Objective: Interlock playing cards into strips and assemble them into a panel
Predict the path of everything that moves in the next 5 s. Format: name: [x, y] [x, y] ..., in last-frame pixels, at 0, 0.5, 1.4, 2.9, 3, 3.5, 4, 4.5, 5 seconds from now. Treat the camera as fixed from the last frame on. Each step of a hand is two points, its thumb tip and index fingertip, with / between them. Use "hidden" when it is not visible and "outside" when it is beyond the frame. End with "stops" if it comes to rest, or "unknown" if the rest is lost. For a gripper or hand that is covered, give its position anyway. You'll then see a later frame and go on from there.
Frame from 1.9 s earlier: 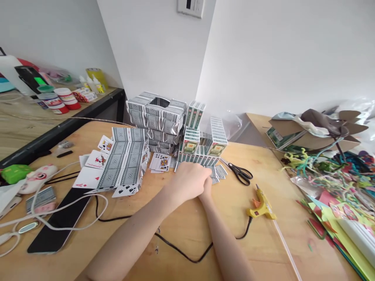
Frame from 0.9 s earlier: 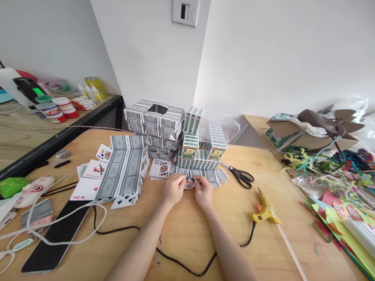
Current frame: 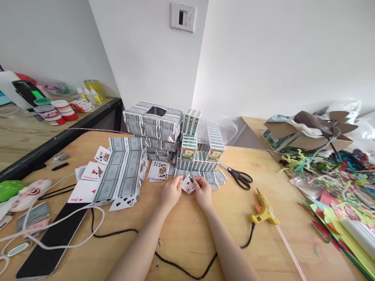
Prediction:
folded pair of red-suit playing cards: [188, 185] [190, 184] [190, 184] [186, 188] [187, 187] [195, 181] [191, 182] stops
left hand: [181, 181]/[185, 177] [186, 183]/[190, 180] [184, 185]/[189, 179] [183, 183]/[188, 182] [183, 181]/[190, 183] [181, 178]/[181, 179] [188, 189]/[189, 190] [189, 192]/[190, 194] [187, 194]/[186, 195]
right hand: [194, 180]/[192, 182] [196, 183]/[191, 184] [197, 182]/[192, 183] [192, 183]/[190, 182] [194, 182]/[191, 182] [202, 179]/[205, 180] [199, 181]/[196, 181] [198, 181]/[193, 173] [194, 182]/[193, 175]

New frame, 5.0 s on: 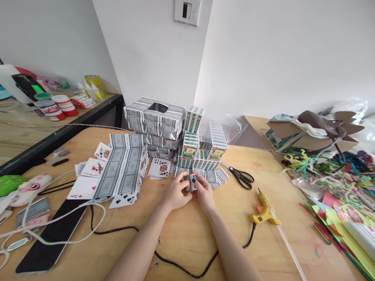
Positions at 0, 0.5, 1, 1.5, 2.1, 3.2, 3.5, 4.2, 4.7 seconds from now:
left hand: [188, 192]/[187, 193] [189, 192]/[189, 192] [190, 192]/[189, 193] [192, 191]/[193, 193] [188, 181]/[191, 178] [185, 187]/[191, 172] stops
right hand: [195, 181]/[194, 173] [194, 182]/[193, 174] [195, 182]/[194, 172] [195, 181]/[194, 175] [189, 188]/[196, 171] [196, 180]/[194, 176] [195, 180]/[194, 179] stops

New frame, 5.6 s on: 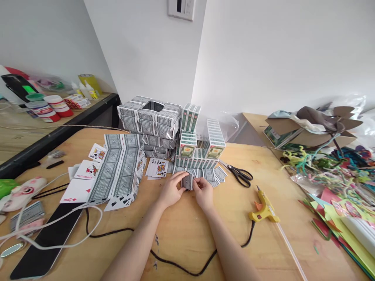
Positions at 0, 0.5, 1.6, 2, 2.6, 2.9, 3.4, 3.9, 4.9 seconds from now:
folded pair of red-suit playing cards: [187, 182] [186, 180] [184, 180] [178, 173] [178, 173] [178, 173] [178, 173] [178, 173] hidden
face playing card: [158, 168] [158, 168] [158, 168] [157, 165] [157, 166] [157, 169] [189, 181] [188, 177] [193, 177]
black queen playing card: hidden hidden hidden hidden hidden [165, 172] [165, 172] [167, 169] [184, 180]
left hand: [183, 188]/[189, 175] [185, 186]/[187, 173] [174, 173]/[175, 171] [167, 174]/[168, 167] [166, 172]/[166, 167] [159, 171]/[160, 164] [187, 184]/[190, 181] [169, 174]/[166, 164] [179, 177]/[179, 170]
right hand: [193, 180]/[192, 183] [190, 184]/[190, 176] [191, 181]/[189, 179] [199, 178]/[203, 171] [197, 179]/[195, 175] [198, 179]/[196, 175] [200, 177]/[194, 174] [195, 178]/[195, 174] [192, 179]/[191, 180]

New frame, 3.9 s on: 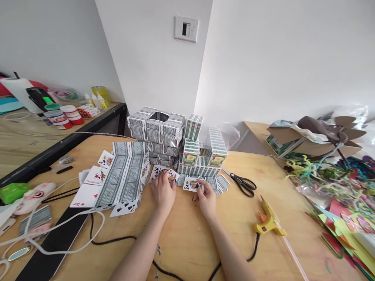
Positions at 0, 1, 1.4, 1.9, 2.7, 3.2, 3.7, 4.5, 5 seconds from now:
face playing card: [191, 184] [196, 185] [198, 185] [197, 185] [197, 185] [197, 185] [198, 185] [182, 185] [184, 184]
black queen playing card: [171, 176] [187, 188] [189, 189] stops
left hand: [173, 181]/[169, 172] [182, 184]/[182, 178] [185, 184]/[186, 182] [184, 183]/[184, 186] [186, 184]/[186, 186] [185, 183]/[185, 184] [184, 184]/[185, 184] [182, 181]/[184, 184] [184, 188]/[187, 185]
right hand: [198, 186]/[197, 182] [195, 187]/[194, 188] [197, 186]/[195, 190] [195, 186]/[193, 190] [195, 187]/[192, 187] [196, 186]/[194, 190] [195, 187]/[194, 191] [195, 186]/[194, 191] [195, 187]/[196, 193]

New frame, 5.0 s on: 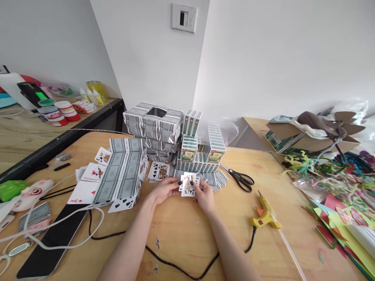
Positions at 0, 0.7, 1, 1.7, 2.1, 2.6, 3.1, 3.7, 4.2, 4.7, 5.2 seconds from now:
face playing card: [182, 180] [196, 182] [196, 183] [195, 182] [195, 183] [196, 182] [200, 181] [188, 191] [185, 197] [182, 202] [183, 202]
black queen playing card: [189, 184] [188, 185] [188, 186] [187, 185] [186, 186] [187, 186] [191, 182] [192, 184] [187, 190] [186, 195] [188, 195]
left hand: [183, 184]/[185, 181] [185, 184]/[184, 184] [186, 185]/[183, 186] [185, 181]/[180, 187] [182, 179]/[181, 188] [183, 178]/[180, 189] [187, 184]/[184, 188] [186, 183]/[186, 188] [185, 184]/[186, 186] [186, 183]/[182, 190] [186, 181]/[182, 190]
right hand: [193, 183]/[195, 189] [193, 183]/[196, 190] [192, 184]/[197, 190] [191, 184]/[196, 190] [190, 184]/[193, 190] [191, 184]/[193, 188] [195, 181]/[195, 186] [194, 183]/[195, 175] [193, 183]/[193, 184] [189, 188]/[190, 190] [192, 189]/[188, 192]

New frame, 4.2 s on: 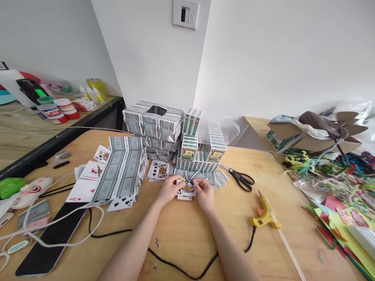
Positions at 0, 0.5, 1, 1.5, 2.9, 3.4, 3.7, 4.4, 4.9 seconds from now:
face playing card: [185, 196] [182, 201] [182, 201] [182, 196] [188, 201] [188, 199] [183, 205] [182, 205] [181, 203]
left hand: [185, 183]/[185, 185] [186, 182]/[182, 189] [186, 181]/[182, 189] [182, 176]/[179, 186] [182, 187]/[185, 189] [182, 188]/[186, 186] [183, 185]/[180, 191] stops
right hand: [193, 183]/[193, 183] [188, 187]/[190, 189] [192, 188]/[188, 191] [191, 186]/[187, 186] [193, 185]/[190, 187] [194, 184]/[191, 186] [189, 187]/[189, 190] [193, 190]/[185, 189] [191, 190]/[185, 187]

